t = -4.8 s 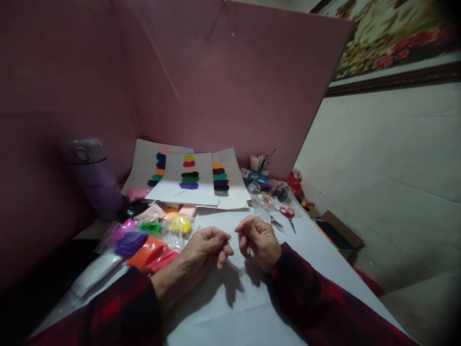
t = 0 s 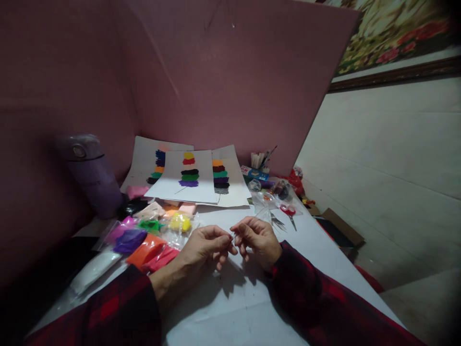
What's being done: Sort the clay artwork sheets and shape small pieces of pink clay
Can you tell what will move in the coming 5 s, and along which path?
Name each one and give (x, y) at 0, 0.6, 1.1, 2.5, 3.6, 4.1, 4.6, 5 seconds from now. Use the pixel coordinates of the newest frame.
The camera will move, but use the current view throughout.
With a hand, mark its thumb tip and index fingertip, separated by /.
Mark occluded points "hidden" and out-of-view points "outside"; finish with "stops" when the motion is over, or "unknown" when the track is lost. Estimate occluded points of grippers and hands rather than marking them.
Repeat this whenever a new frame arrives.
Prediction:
clear plastic fork: (243, 231) (247, 227) (247, 228) (245, 230) (255, 224) (266, 216) (267, 215) hidden
left hand: (232, 236)/(228, 242) (234, 238)/(228, 249) (235, 239)/(228, 250) (231, 236)/(229, 242) (231, 232)/(229, 237) (229, 232)/(226, 232) (221, 225)/(218, 224) (214, 217)/(212, 223)
right hand: (239, 223)/(235, 230) (238, 225)/(234, 233) (236, 227)/(234, 236) (237, 226)/(233, 234) (242, 223)/(234, 230) (254, 211)/(246, 220) (252, 211)/(246, 218) (239, 218)/(237, 232)

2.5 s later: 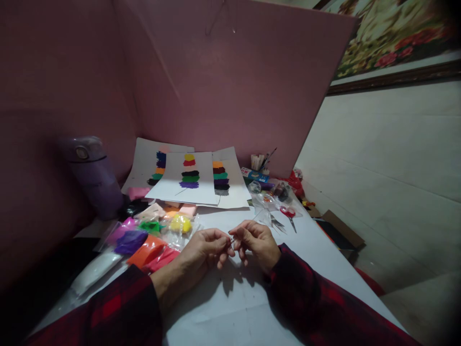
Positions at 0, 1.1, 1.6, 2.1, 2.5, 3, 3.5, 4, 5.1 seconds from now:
clear plastic fork: (245, 232) (255, 226) (266, 218) (266, 217) hidden hidden hidden (245, 225) (243, 227)
left hand: (231, 238)/(229, 244) (231, 234)/(229, 238) (229, 233)/(226, 233) (221, 227)/(218, 226) (214, 219)/(212, 224) (218, 222)/(215, 229) (220, 224)/(218, 233) (226, 233)/(223, 232) (225, 239)/(225, 238)
right hand: (237, 227)/(233, 235) (242, 225)/(234, 232) (254, 213)/(246, 222) (251, 213)/(245, 220) (239, 220)/(237, 234) (233, 231)/(232, 236) (234, 230)/(236, 237) (236, 230)/(238, 237) (237, 225)/(240, 240)

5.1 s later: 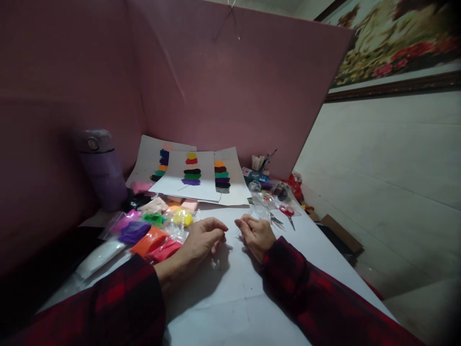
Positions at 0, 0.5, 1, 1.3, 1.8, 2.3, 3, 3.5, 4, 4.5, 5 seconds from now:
clear plastic fork: (243, 221) (238, 223) (241, 215) (236, 216) (231, 219) (231, 221) (231, 222) (231, 223) (231, 222) (232, 221) (232, 239)
left hand: (226, 231)/(226, 231) (228, 234)/(227, 230) (229, 230)/(227, 230) (232, 229)/(223, 235) (227, 219)/(222, 241) (232, 229)/(221, 233) (232, 226)/(221, 233) (225, 220)/(222, 238) (219, 216)/(221, 245) (228, 224)/(229, 237) (230, 230)/(230, 235)
right hand: (238, 219)/(240, 234) (240, 217)/(235, 222) (236, 223)/(233, 233) (235, 224)/(234, 237) (231, 229)/(232, 243) (231, 228)/(231, 241) (231, 230)/(231, 242) (231, 230)/(231, 242) (231, 229)/(231, 242) (232, 224)/(233, 240) (230, 227)/(228, 232)

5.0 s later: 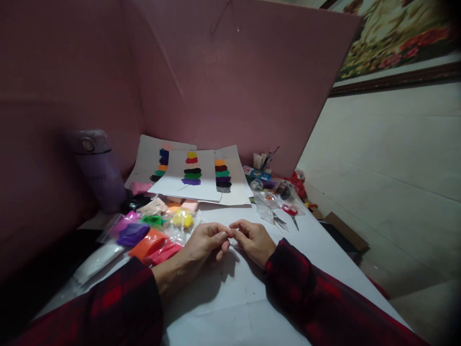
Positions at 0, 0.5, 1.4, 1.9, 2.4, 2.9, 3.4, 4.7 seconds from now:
small piece of pink clay: hidden hidden (230, 229) (230, 232) (229, 232) (229, 232) (239, 223) (228, 237)
left hand: (231, 232)/(231, 237) (227, 222)/(222, 244) (230, 228)/(227, 231) (229, 226)/(223, 240) (229, 225)/(221, 245) (230, 222)/(224, 241) (215, 211)/(214, 227) (228, 228)/(226, 239)
right hand: (232, 229)/(229, 233) (237, 219)/(231, 229) (245, 213)/(232, 222) (231, 234)/(230, 232) (229, 237)/(231, 240) (231, 230)/(234, 234) (239, 223)/(242, 227) (226, 237)/(233, 236)

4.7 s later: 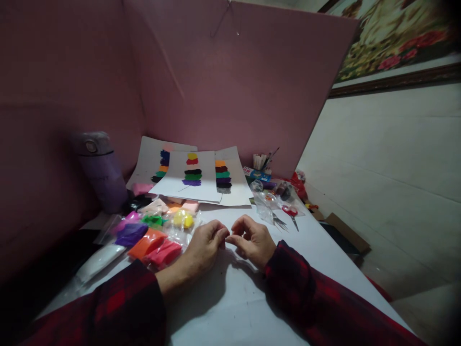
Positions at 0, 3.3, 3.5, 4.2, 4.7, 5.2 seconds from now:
pair of sheets with dark striped clay artwork: (203, 178) hidden (200, 164) (200, 162) (199, 159) (199, 152)
sheet with purple, brown, yellow and green clay artwork: hidden (241, 182) (242, 178) (239, 172) (244, 166) (255, 159)
right hand: (226, 237)/(233, 236) (252, 175)/(252, 178) (257, 175)/(256, 178) (245, 181)/(244, 180) (263, 174)/(262, 177) (284, 169)/(283, 170)

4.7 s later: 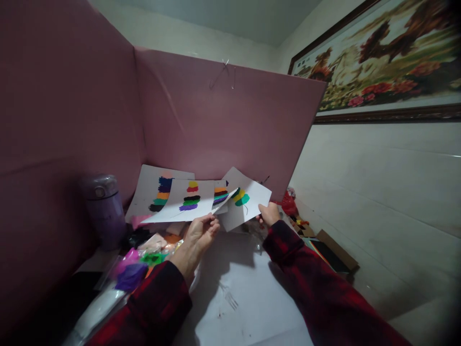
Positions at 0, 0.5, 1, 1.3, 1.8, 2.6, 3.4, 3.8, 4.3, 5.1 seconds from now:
pair of sheets with dark striped clay artwork: (200, 201) (201, 195) (202, 189) (200, 189) (200, 190) (198, 189) (200, 189) (200, 189) (203, 189) (205, 188)
sheet with purple, brown, yellow and green clay artwork: (239, 197) (249, 190) (253, 190) (259, 191) (272, 194) (270, 202) (272, 210) (275, 205) (279, 209) (281, 211)
right hand: (257, 205)/(255, 208) (275, 201)/(274, 201) (279, 201)/(278, 204) unknown

